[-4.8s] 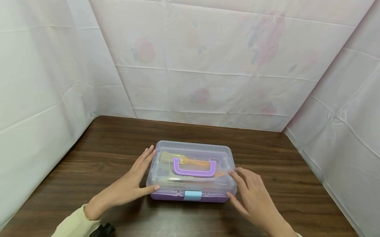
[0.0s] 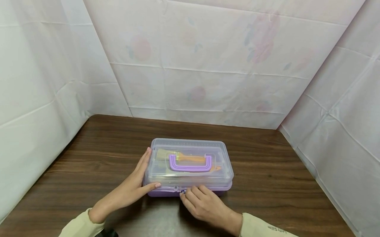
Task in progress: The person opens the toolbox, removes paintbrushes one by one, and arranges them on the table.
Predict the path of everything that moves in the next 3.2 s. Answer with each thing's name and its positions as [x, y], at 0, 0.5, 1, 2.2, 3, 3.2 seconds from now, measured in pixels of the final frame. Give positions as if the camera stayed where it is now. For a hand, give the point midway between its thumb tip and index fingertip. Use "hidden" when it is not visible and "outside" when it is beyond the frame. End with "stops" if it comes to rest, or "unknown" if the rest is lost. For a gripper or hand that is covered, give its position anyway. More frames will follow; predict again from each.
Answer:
right hand: [179, 198] [181, 202] [196, 195] [219, 169] stops

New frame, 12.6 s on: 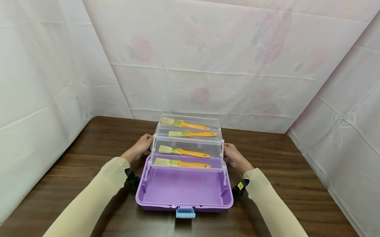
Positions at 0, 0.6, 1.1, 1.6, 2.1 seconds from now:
left hand: [149, 138] [146, 144] [146, 147] stops
right hand: [214, 146] [226, 139] [219, 138] [203, 142] [187, 148]

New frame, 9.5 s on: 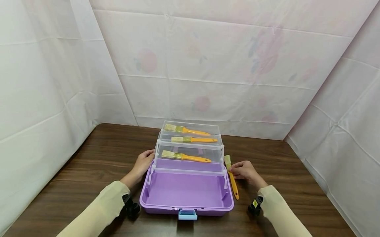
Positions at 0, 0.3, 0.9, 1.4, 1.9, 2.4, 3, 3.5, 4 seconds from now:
right hand: [225, 171] [226, 171] [226, 171] [227, 172] [227, 172] [230, 160] [224, 145] [212, 144] [199, 146]

